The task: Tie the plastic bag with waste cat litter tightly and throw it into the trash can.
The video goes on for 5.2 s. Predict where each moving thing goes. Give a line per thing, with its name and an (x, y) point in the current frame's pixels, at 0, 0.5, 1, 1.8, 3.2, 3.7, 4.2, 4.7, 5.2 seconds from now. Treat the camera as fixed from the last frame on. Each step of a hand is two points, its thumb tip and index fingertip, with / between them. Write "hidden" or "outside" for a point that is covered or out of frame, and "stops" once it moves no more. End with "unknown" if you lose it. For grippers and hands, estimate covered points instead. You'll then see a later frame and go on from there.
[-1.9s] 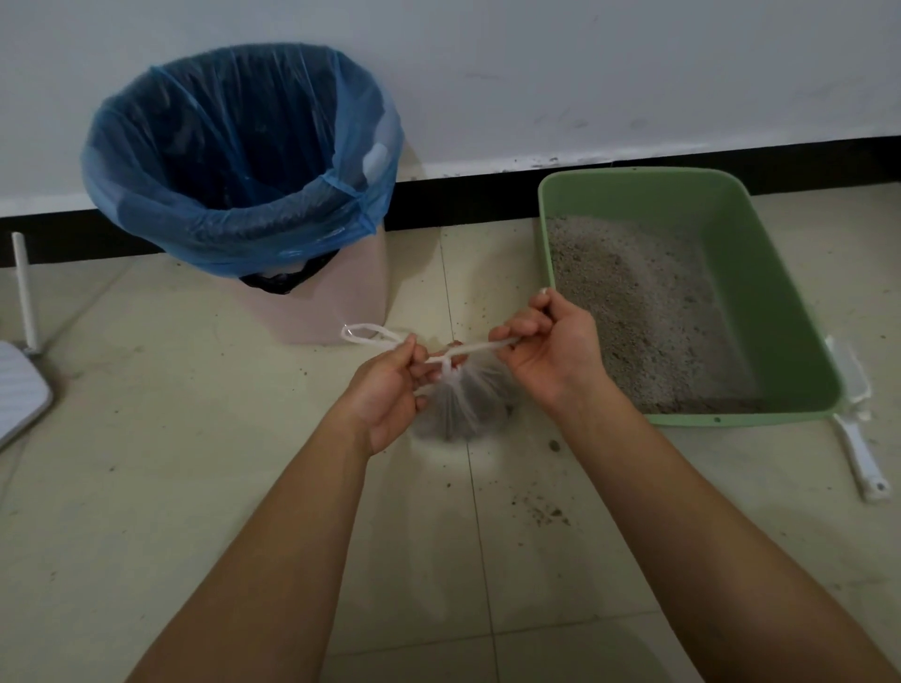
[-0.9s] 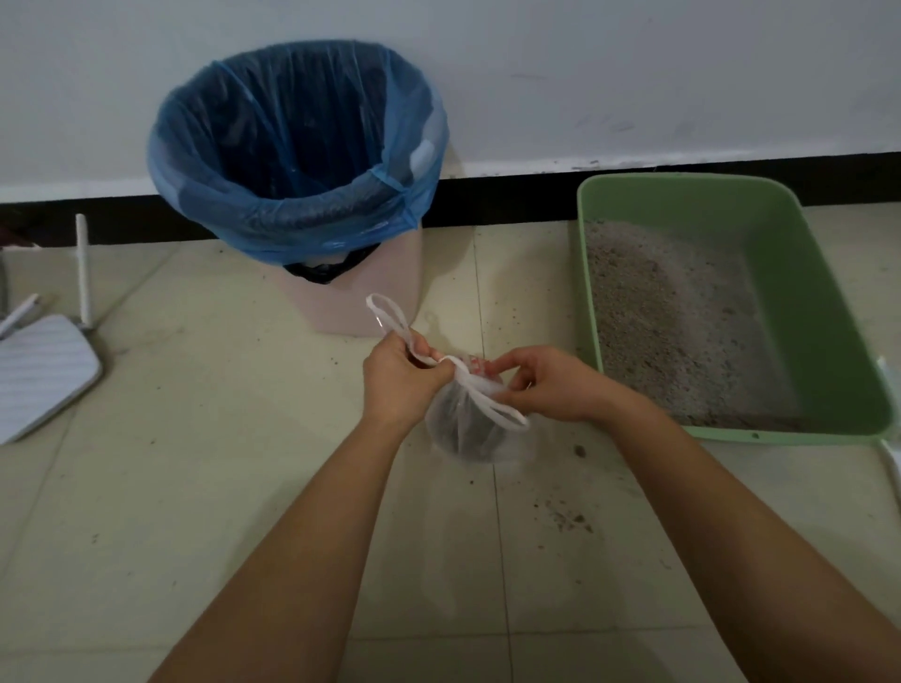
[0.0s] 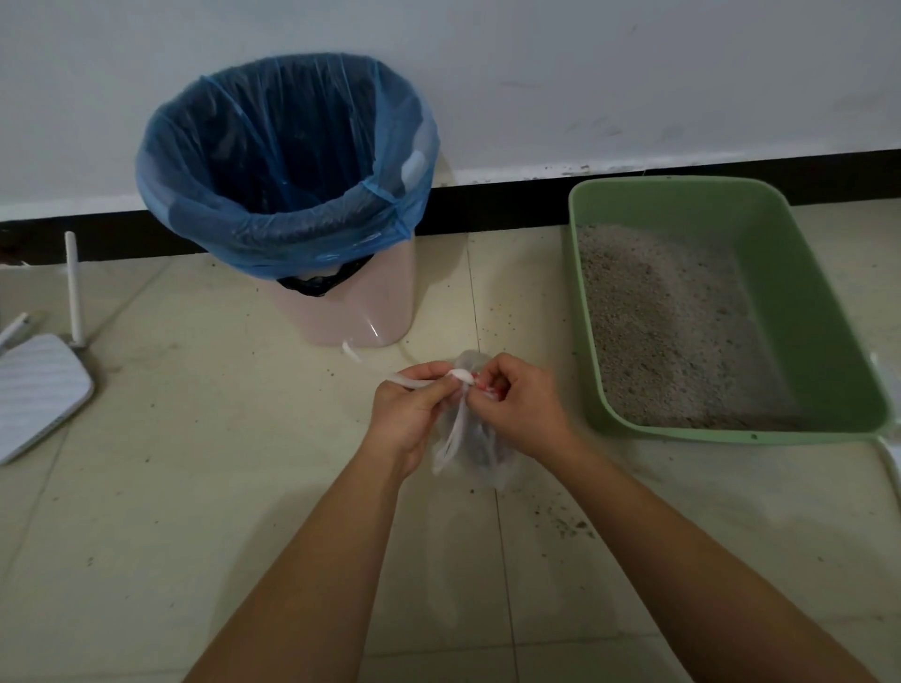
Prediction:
small translucent plastic bag of waste litter: (472, 423) (483, 412) (491, 419) (491, 422) (489, 423) (492, 417) (491, 419) (486, 416) (534, 238)
left hand: (458, 382)/(452, 372) (472, 395)/(465, 384) (473, 383)/(462, 370) (475, 386)/(463, 377) (466, 395)/(452, 390) (475, 381)/(460, 374) (456, 403)/(437, 396) (461, 399)/(455, 396) (483, 197)/(470, 183)
right hand: (468, 391)/(479, 389) (483, 387)/(496, 382) (490, 399)/(491, 387) (479, 385)/(488, 389) (488, 395)/(479, 377) (493, 373)/(503, 369) (523, 394)/(527, 385) (498, 405)/(503, 381) (582, 168)/(570, 171)

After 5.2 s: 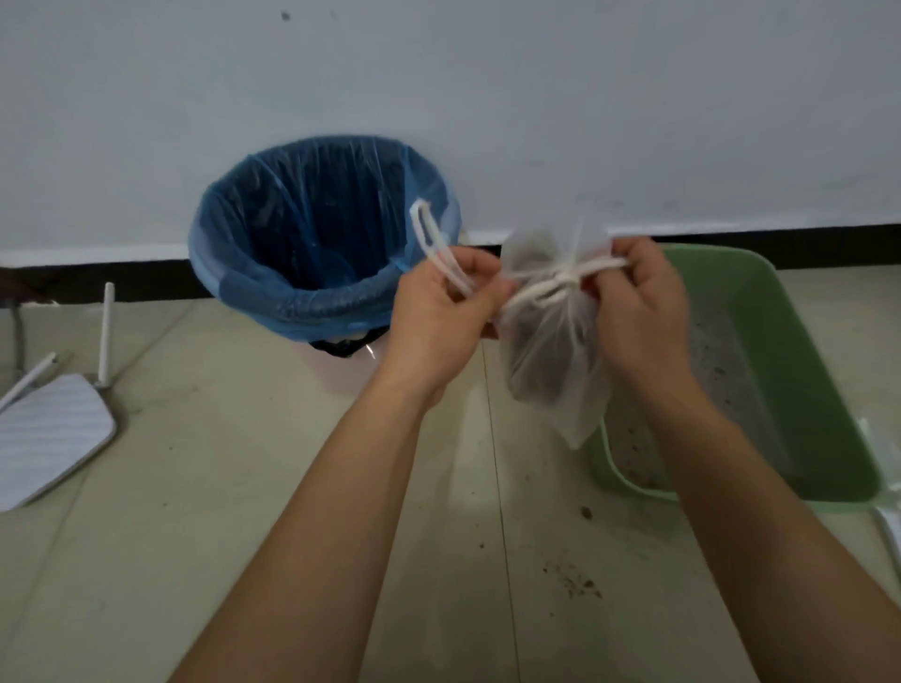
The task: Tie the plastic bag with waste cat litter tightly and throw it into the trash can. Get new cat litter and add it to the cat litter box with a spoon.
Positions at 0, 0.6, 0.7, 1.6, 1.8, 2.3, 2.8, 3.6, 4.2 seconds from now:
small translucent plastic bag of waste litter: (555, 332) (299, 200) (303, 233) (296, 206) (296, 206) (296, 206) hidden hidden hidden
left hand: (506, 285)/(495, 274) (261, 169)/(261, 182) (272, 211)/(271, 224) outside unknown
right hand: (594, 261)/(584, 266) (345, 165)/(347, 195) (348, 211)/(357, 236) outside outside unknown

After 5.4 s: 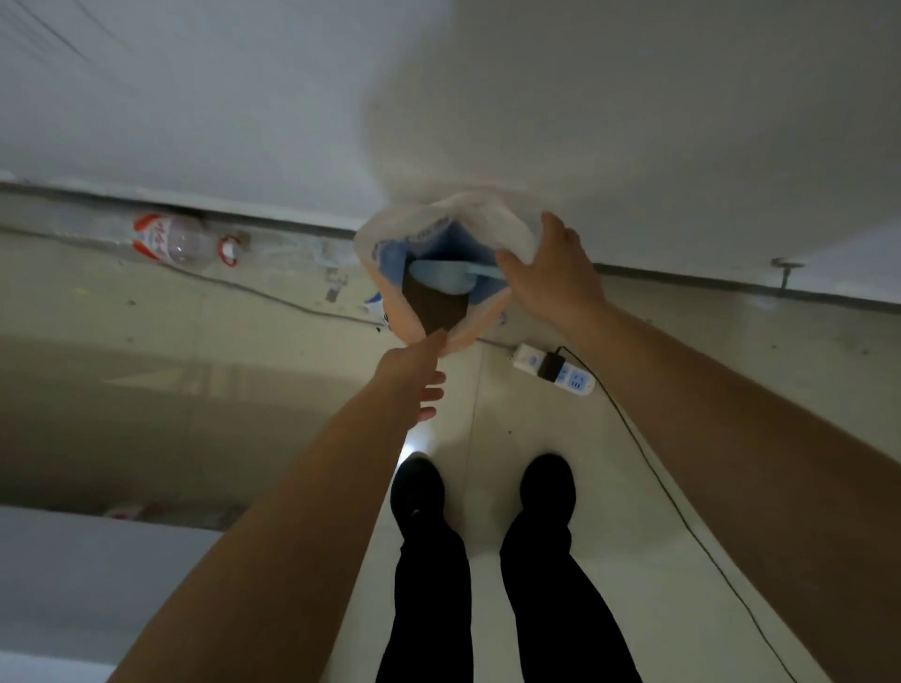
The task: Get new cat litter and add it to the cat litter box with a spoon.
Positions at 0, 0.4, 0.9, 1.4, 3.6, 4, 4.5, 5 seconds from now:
orange and white cat litter bag: (442, 275) (411, 308) (630, 485) hidden outside outside outside outside
left hand: (449, 338)/(439, 369) (364, 368)/(389, 392) unknown
right hand: (500, 249)/(539, 221) (492, 288)/(503, 324) outside unknown

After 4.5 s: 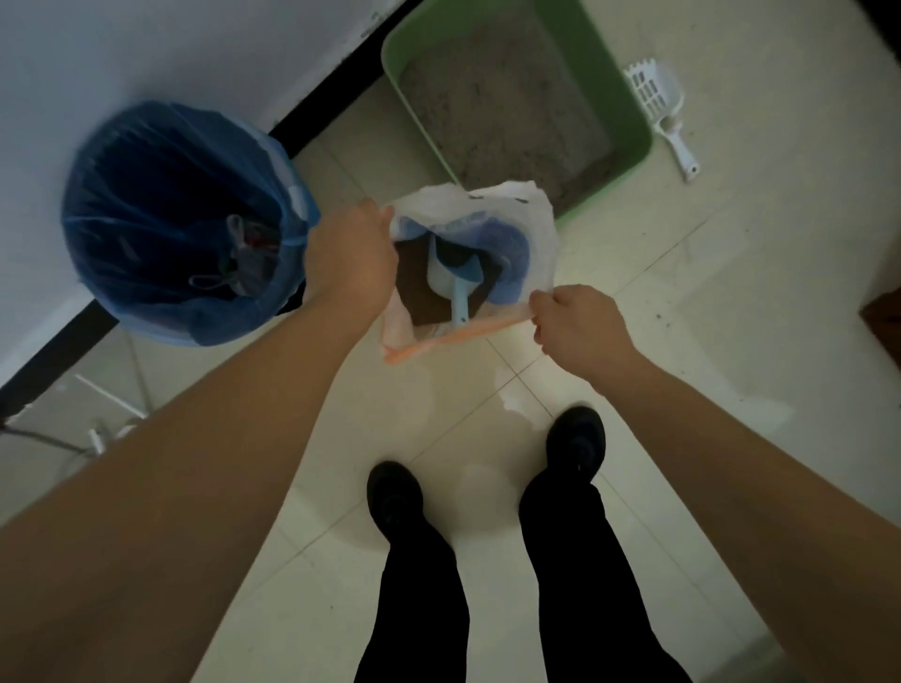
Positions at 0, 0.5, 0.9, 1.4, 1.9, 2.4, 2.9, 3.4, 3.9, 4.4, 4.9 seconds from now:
orange and white cat litter bag: (467, 268) (464, 276) (465, 270) (467, 324) (462, 344) (461, 342) (465, 353) (465, 345) (449, 338) (445, 328) (446, 309)
light blue scoop: (455, 276) (455, 276) (444, 273) (464, 294) (465, 291) (460, 289) (438, 289) (433, 296) (470, 302) (498, 293) (560, 154)
left hand: (374, 209)/(366, 225) (384, 238)/(369, 286) (406, 231)/(398, 220) (466, 232)/(425, 249) (460, 274)/(445, 279) (448, 266)/(442, 258) (461, 297)/(465, 283) (436, 251)/(439, 249) (421, 229)/(429, 226) (407, 207)/(412, 211) (418, 186)/(428, 194)
right hand: (540, 295)/(537, 330) (510, 271)/(505, 258) (452, 319)/(475, 312) (501, 330)/(506, 325) (495, 325)/(504, 314) (471, 317)/(489, 312) (456, 308)/(465, 293) (466, 321)/(488, 334) (524, 343)/(545, 356) (551, 356)/(580, 382) (604, 237)/(607, 274)

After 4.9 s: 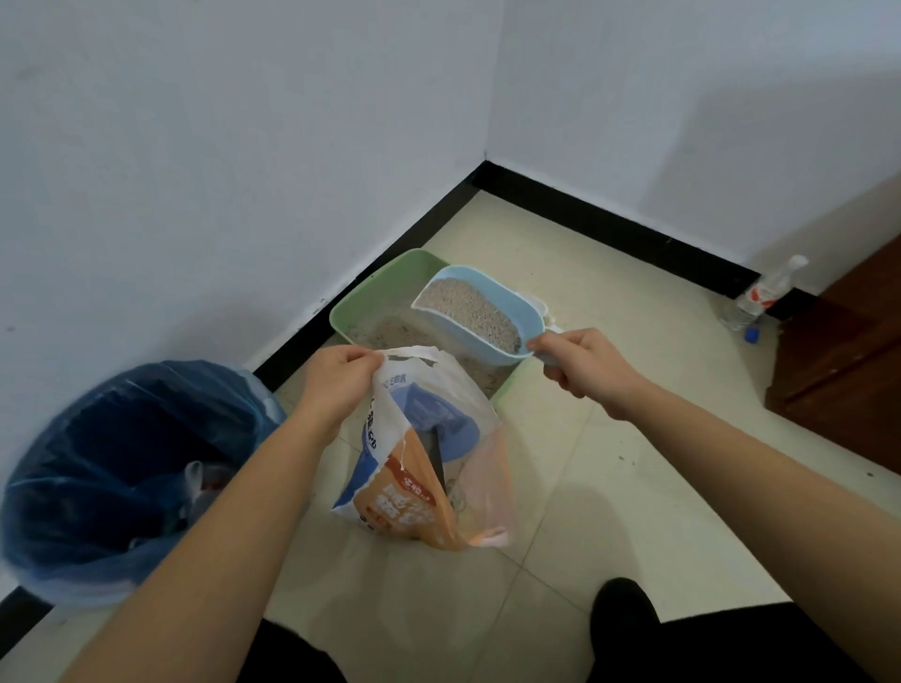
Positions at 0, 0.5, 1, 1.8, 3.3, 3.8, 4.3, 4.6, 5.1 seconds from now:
orange and white cat litter bag: (425, 453) (428, 449) (430, 446) (415, 470) (429, 477) (425, 480) (415, 483) (418, 478) (421, 457)
light blue scoop: (477, 313) (469, 320) (476, 361) (446, 436) (402, 462) (402, 454) (434, 450) (460, 434) (465, 319)
left hand: (380, 350)/(389, 356) (370, 351)/(385, 360) (372, 353)/(383, 370) (354, 418)/(349, 434) (365, 422)/(365, 436) (354, 404)/(351, 423) (352, 400)/(348, 423) (358, 393)/(356, 413) (368, 369)/(374, 376)
right hand: (530, 345)/(545, 372) (491, 347)/(490, 351) (519, 381)/(509, 370) (495, 430)/(515, 423) (412, 469)/(428, 456) (443, 456)/(474, 476) (500, 467)/(531, 483) (525, 455)/(559, 468) (509, 348)/(509, 374)

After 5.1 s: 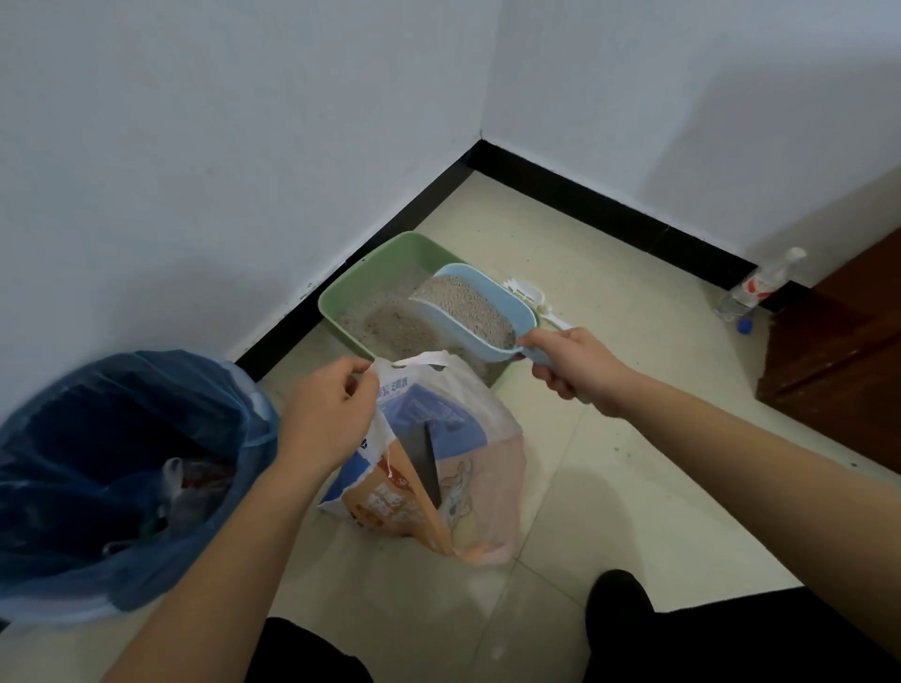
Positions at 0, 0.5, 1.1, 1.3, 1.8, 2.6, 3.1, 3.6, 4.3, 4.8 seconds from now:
orange and white cat litter bag: (427, 459) (435, 460) (433, 450) (430, 451) (422, 462) (420, 484) (443, 507) (420, 488) (392, 475) (382, 461)
light blue scoop: (473, 310) (487, 312) (475, 269) (460, 249) (446, 435) (422, 458) (420, 458) (386, 454) (388, 438) (402, 424)
left hand: (368, 364)/(374, 371) (363, 372)/(371, 380) (366, 362)/(375, 382) (356, 357)/(369, 377) (369, 384)/(385, 392) (356, 391)/(368, 392) (397, 419)/(414, 420) (368, 403)/(382, 402) (334, 383)/(332, 398) (338, 371)/(343, 383)
right hand: (520, 342)/(520, 370) (522, 355)/(515, 345) (510, 291)/(509, 313) (516, 276)/(515, 293) (481, 465)/(480, 456) (426, 482)/(432, 454) (424, 474)/(443, 473) (395, 481)/(399, 494) (424, 462)/(446, 490) (449, 445)/(467, 481)

